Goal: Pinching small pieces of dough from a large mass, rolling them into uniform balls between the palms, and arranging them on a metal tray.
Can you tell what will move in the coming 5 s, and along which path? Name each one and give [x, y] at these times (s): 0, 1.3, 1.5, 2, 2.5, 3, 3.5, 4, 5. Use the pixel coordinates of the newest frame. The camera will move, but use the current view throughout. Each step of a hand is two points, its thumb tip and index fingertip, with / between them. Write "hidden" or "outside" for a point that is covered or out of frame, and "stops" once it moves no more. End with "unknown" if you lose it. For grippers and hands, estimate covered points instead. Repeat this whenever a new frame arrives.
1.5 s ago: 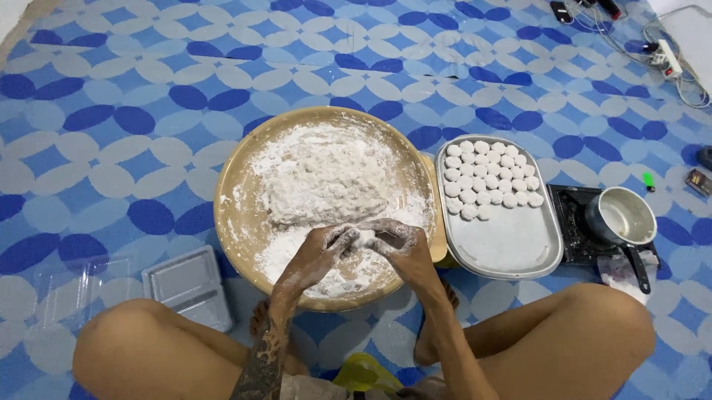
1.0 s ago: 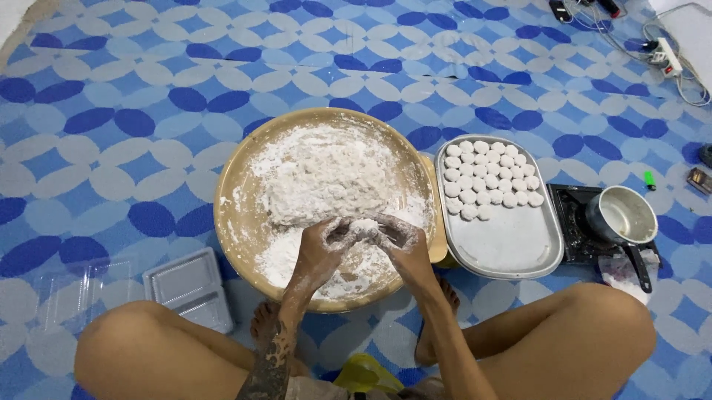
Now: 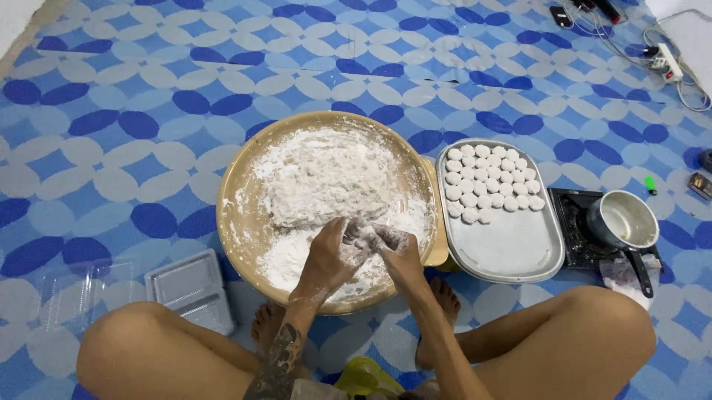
left hand: [365, 243]/[354, 236] [361, 241]/[348, 234] [360, 249]/[352, 239] [358, 254]/[351, 231] [358, 256]/[345, 229] [356, 251]/[347, 237] [355, 247]/[349, 226] [351, 243]/[348, 241] [362, 244]/[355, 241]
right hand: [371, 236]/[372, 232] [372, 242]/[365, 233] [369, 240]/[368, 230] [371, 242]/[371, 226] [373, 236]/[368, 237] [364, 246]/[366, 233] [382, 234]/[386, 232] [372, 240]/[377, 232] [382, 238]/[395, 230]

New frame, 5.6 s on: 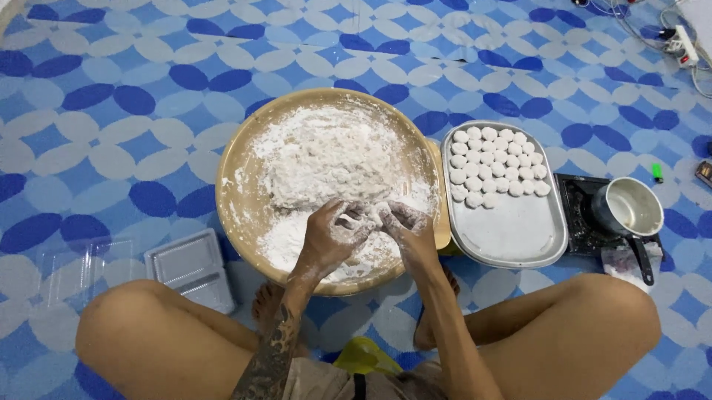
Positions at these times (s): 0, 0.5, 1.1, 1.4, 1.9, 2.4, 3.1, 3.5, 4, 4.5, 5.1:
small white dough piece: [379, 210] [375, 215] [369, 218] [364, 214] [371, 218] [372, 213] [370, 216] [368, 214] [364, 212] [374, 210] [379, 214]
left hand: [360, 231]/[351, 217] [359, 229]/[350, 213] [354, 229]/[346, 216] [353, 218]/[347, 217] [356, 222]/[346, 216] [365, 224]/[363, 222] [355, 225]/[345, 216] [350, 225]/[342, 214] [348, 225]/[341, 209] [351, 218]/[345, 209] [362, 233]/[331, 193]
right hand: [385, 226]/[388, 220] [394, 229]/[394, 221] [376, 233]/[377, 220] [366, 234]/[371, 213] [380, 221]/[381, 216] [400, 214]/[393, 209] [393, 225]/[395, 212] [388, 226]/[386, 216] [382, 226]/[387, 209] [382, 228]/[389, 220] [382, 225]/[407, 200]

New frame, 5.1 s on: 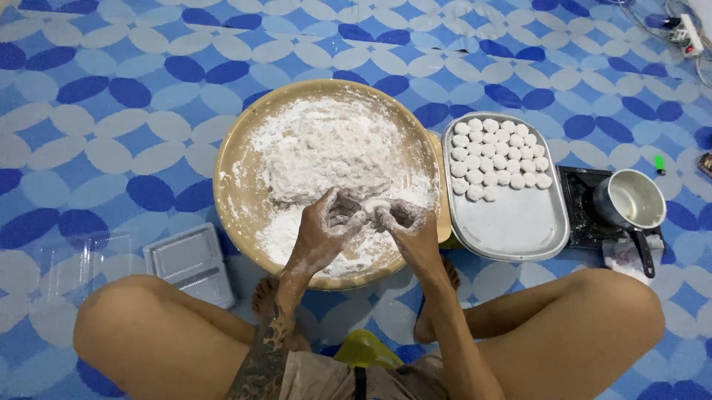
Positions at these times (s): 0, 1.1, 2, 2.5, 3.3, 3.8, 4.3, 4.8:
small white dough piece: [379, 208] [362, 210] [350, 225] [337, 239] [341, 226] stops
left hand: [362, 227]/[331, 187] [344, 212]/[336, 204] [334, 238]/[336, 231] [304, 230]/[301, 227] [297, 234]/[296, 230] [295, 236]/[295, 230] [296, 237]/[293, 230] [292, 232]/[291, 230]
right hand: [383, 219]/[408, 193] [380, 224]/[384, 204] [351, 233]/[360, 217] [347, 249]/[343, 240] [345, 237]/[343, 230] [334, 224]/[334, 230] [354, 229]/[346, 229] [354, 237]/[346, 226]

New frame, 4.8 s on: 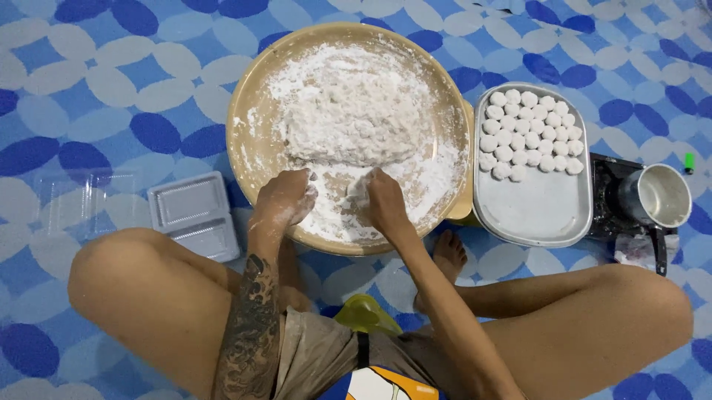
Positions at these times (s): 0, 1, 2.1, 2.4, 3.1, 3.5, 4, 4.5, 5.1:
small white dough piece: [358, 189] [334, 181] [339, 195] [337, 194] [338, 187] [345, 192] [351, 187] [353, 184] [364, 186]
left hand: [308, 191]/[307, 189] [303, 194]/[302, 189] [307, 191]/[307, 186] [307, 192]/[304, 183] [304, 195]/[304, 190] [309, 193]/[306, 187] [310, 195]/[306, 190] [312, 195]/[309, 190] [343, 207]/[343, 209]
right hand: [371, 203]/[364, 191] [351, 191]/[344, 185] [348, 195]/[341, 199] [350, 199]/[341, 201] [347, 202]/[342, 193] [353, 196]/[351, 193] [354, 191]/[353, 189] [376, 201]/[380, 197] [380, 206]/[382, 197]

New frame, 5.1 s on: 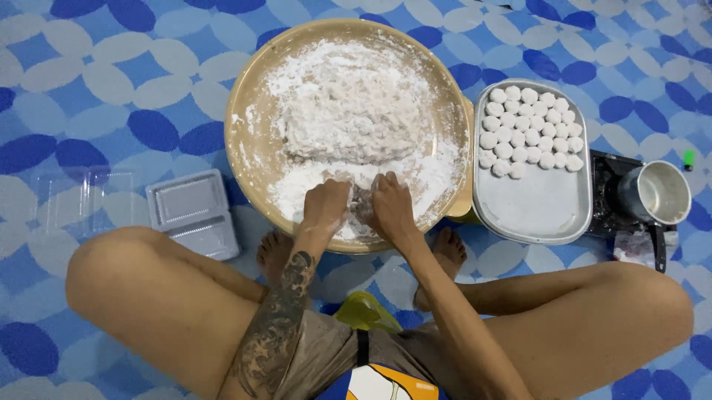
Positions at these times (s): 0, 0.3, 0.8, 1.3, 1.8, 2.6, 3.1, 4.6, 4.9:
small white dough piece: [362, 183] [361, 189] [362, 189] [361, 193] [361, 185] [368, 186] [365, 190] [376, 192] [377, 193]
left hand: [340, 204]/[340, 206] [339, 202]/[338, 205] [337, 201]/[337, 186] [341, 191]/[338, 181] [345, 191]/[340, 187] [358, 194]/[354, 168] [344, 205]/[350, 188] [347, 212]/[350, 189] [365, 195]/[357, 175]
right hand: [378, 203]/[379, 194] [375, 205]/[375, 194] [373, 199]/[373, 196] [364, 208]/[372, 200] [363, 198]/[368, 195] [376, 198]/[378, 185] [368, 198]/[364, 196] [381, 209]/[387, 189] [378, 204]/[379, 190]

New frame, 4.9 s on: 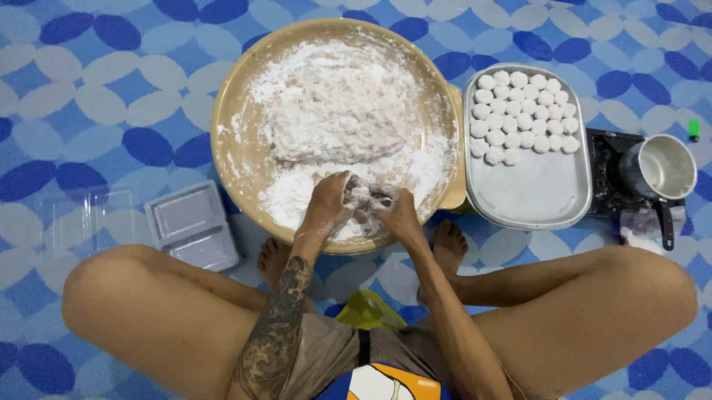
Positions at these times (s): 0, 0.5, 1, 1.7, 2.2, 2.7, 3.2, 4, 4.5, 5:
small white dough piece: [367, 193] [375, 180] [380, 177] [382, 176] [391, 168] [397, 167] [388, 170] stops
left hand: [356, 196]/[347, 176] [370, 189]/[363, 174] [374, 187]/[364, 173] [379, 189]/[372, 175] [388, 187]/[377, 153] [386, 208]/[385, 163] [382, 181]/[375, 167] [373, 183]/[367, 170] [370, 186]/[361, 171] [369, 187]/[360, 173]
right hand: [368, 204]/[369, 190] [388, 195]/[396, 184] [395, 193]/[419, 182] [391, 185]/[405, 177] [397, 187]/[407, 177] [400, 179]/[406, 172] [406, 181]/[403, 174] [402, 192]/[411, 174] [390, 198]/[401, 183] [402, 186]/[402, 178]

